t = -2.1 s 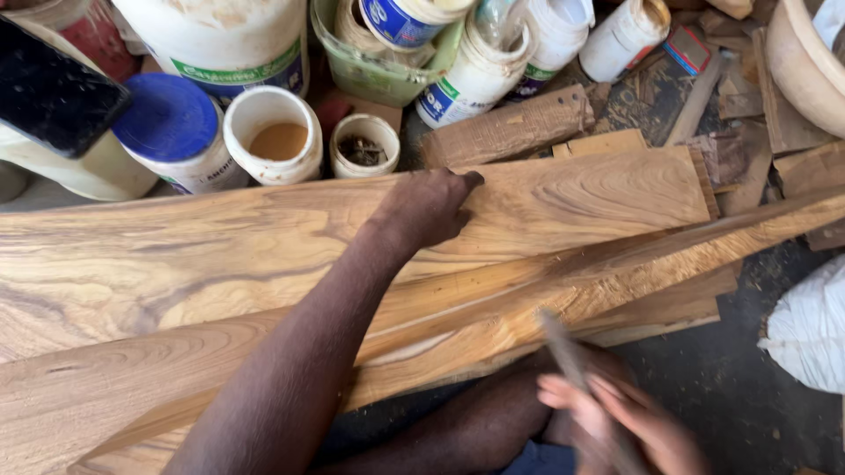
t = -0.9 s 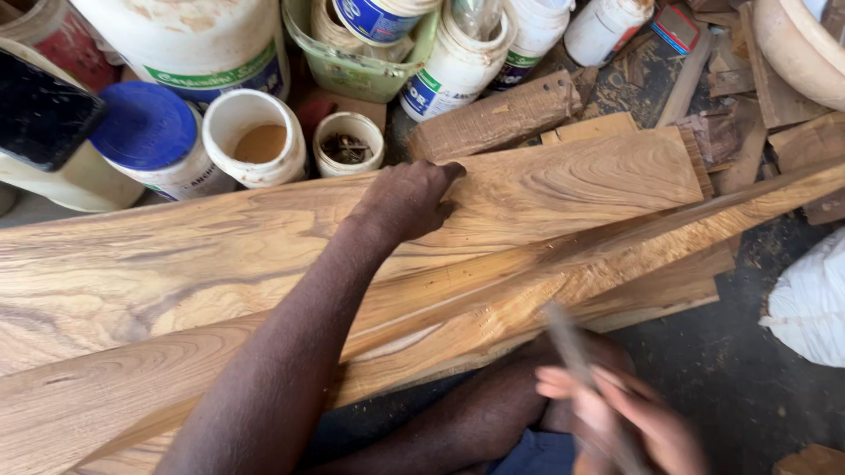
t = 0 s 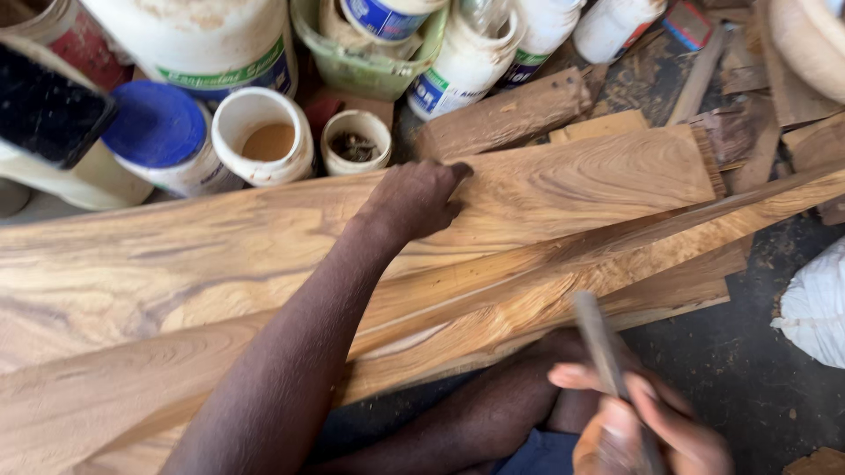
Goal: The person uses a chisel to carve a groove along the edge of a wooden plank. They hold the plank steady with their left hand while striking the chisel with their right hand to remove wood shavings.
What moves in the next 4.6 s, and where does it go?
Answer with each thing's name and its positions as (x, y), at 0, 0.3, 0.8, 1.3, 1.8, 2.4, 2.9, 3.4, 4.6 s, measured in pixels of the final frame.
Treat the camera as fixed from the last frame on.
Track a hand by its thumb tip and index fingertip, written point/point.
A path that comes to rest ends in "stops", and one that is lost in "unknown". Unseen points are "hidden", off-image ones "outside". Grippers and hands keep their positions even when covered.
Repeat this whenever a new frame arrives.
chisel with wooden handle: (623, 393) (596, 390) (642, 398) (564, 413) (585, 410) (636, 408) (581, 402) (590, 404) (597, 413)
right hand: (598, 366)/(559, 364) (606, 359)/(560, 355) (576, 367)/(559, 348) (550, 405)/(546, 380) (563, 396)/(561, 373) (604, 372)/(569, 379) (568, 368)/(545, 345) (560, 365)/(555, 343) (577, 371)/(568, 339)

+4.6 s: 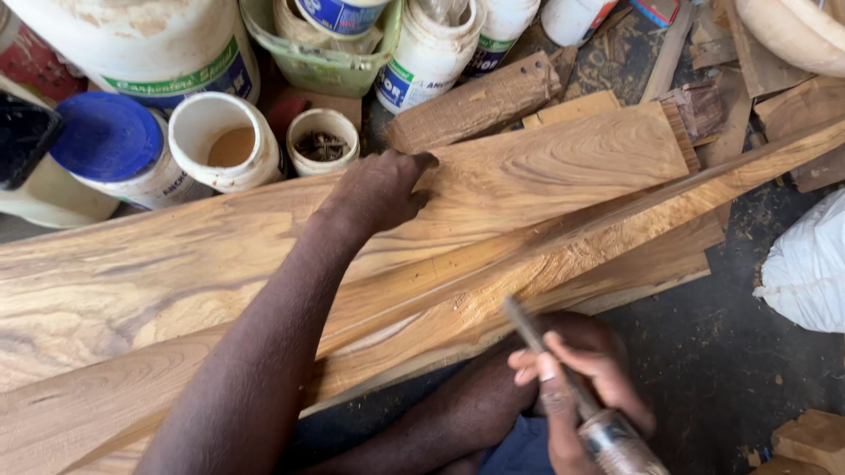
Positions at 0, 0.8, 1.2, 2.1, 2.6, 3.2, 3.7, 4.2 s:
chisel with wooden handle: (581, 398) (573, 389) (568, 386) (596, 395) (582, 395) (569, 432) (588, 444) (591, 444)
left hand: (427, 199)/(433, 162) (428, 199)/(436, 163) (426, 200)/(433, 162) (422, 200)/(426, 162) (425, 187)/(430, 151) (518, 346)/(540, 270) (535, 363)/(557, 314) (526, 351)/(523, 332)
right hand: (559, 358)/(550, 325) (537, 357)/(541, 333) (535, 351)/(540, 328) (598, 359)/(561, 351) (580, 376)/(550, 361) (556, 411)/(562, 388) (567, 418)/(574, 394) (570, 414)/(571, 391)

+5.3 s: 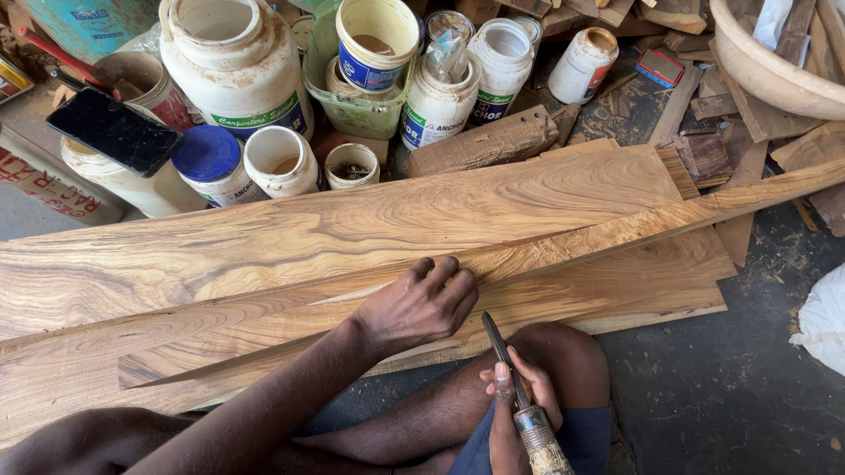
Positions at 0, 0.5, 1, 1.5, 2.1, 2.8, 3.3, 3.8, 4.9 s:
chisel with wooden handle: (520, 396) (519, 392) (514, 389) (516, 386) (522, 385) (510, 369) (537, 383) (483, 357) (494, 335)
long wooden plank with rough edge: (491, 267) (491, 267) (491, 267) (491, 267) (443, 302) (451, 293) stops
left hand: (462, 292)/(464, 277) (460, 297)/(453, 231) (439, 242)/(430, 210) (408, 328)/(406, 260) (401, 334)/(398, 282) (374, 333)/(395, 283) (378, 328)/(379, 301) (377, 328)/(378, 300) (371, 327)/(378, 302)
right hand: (501, 362)/(508, 350) (498, 365)/(505, 351) (497, 369)/(506, 355) (498, 364)/(510, 353) (519, 380)/(534, 378) (483, 357)/(477, 346) (526, 360)/(505, 359) (459, 342)/(473, 335) (491, 339)/(488, 313)

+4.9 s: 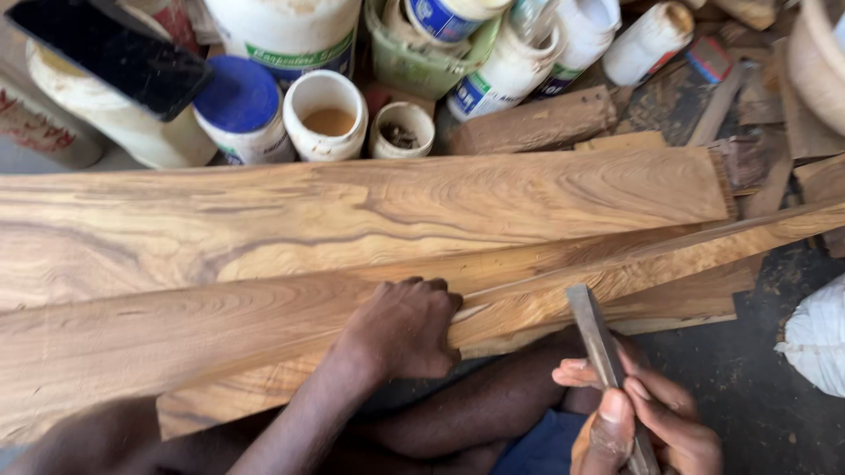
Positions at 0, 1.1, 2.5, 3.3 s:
chisel with wooden handle: (617, 389) (587, 397) (620, 417) (635, 413)
left hand: (447, 353)/(445, 319) (443, 354)/(446, 314) (446, 356)/(460, 307) (446, 360)/(462, 309)
right hand: (614, 394)/(604, 360) (567, 375)/(558, 353) (581, 364)/(556, 354) (608, 404)/(619, 385)

